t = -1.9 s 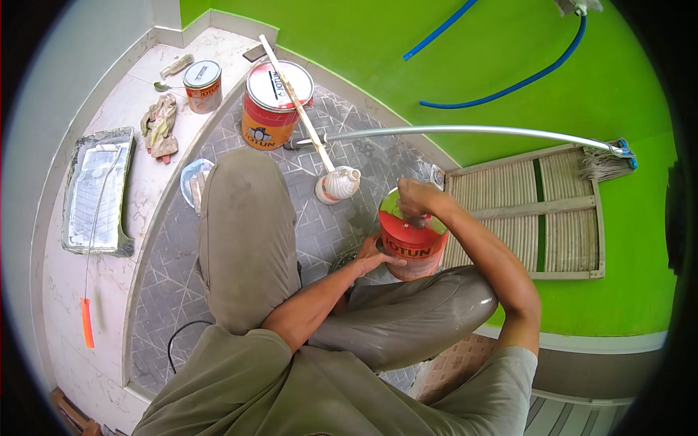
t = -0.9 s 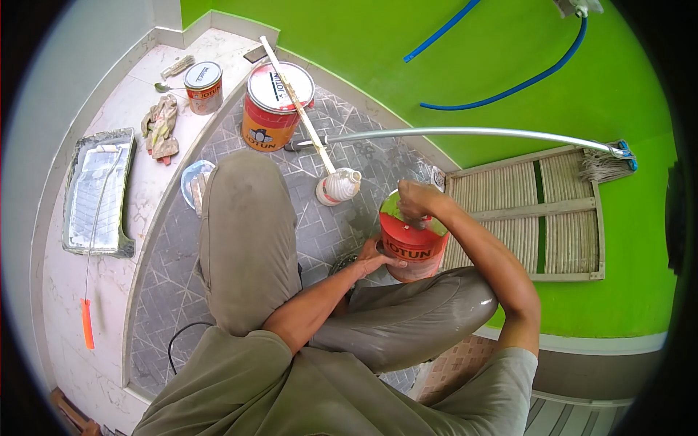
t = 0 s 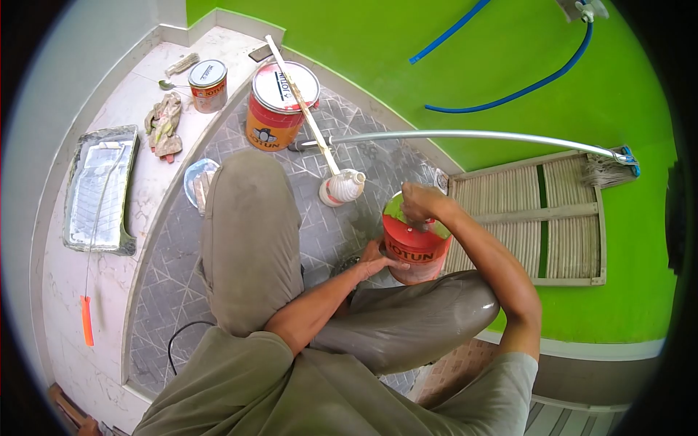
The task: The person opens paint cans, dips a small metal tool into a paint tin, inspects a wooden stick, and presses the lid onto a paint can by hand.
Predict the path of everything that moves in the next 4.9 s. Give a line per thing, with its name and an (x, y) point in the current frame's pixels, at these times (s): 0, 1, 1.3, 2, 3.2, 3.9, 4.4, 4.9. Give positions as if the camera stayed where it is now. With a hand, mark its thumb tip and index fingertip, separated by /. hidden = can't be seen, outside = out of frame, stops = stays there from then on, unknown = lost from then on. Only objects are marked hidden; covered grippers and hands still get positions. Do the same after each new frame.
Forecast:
red Jotun can with olive-green top and red handle: (417, 244) (416, 243) (415, 243) (415, 243) (399, 191) (395, 194) (396, 188) (416, 177)
left hand: (407, 268)/(396, 234) (406, 268)/(395, 235) (406, 267)/(395, 236) (406, 267)/(395, 235) (408, 220)/(393, 214) (192, 196)/(173, 184) (172, 153)/(164, 141) (317, 227)/(318, 193)
right hand: (411, 216)/(411, 199) (414, 218)/(412, 202) (415, 221)/(411, 201) (409, 214)/(409, 199) (410, 169)/(417, 179) (412, 175)/(420, 188) (419, 173)/(427, 182) (452, 172)/(457, 189)

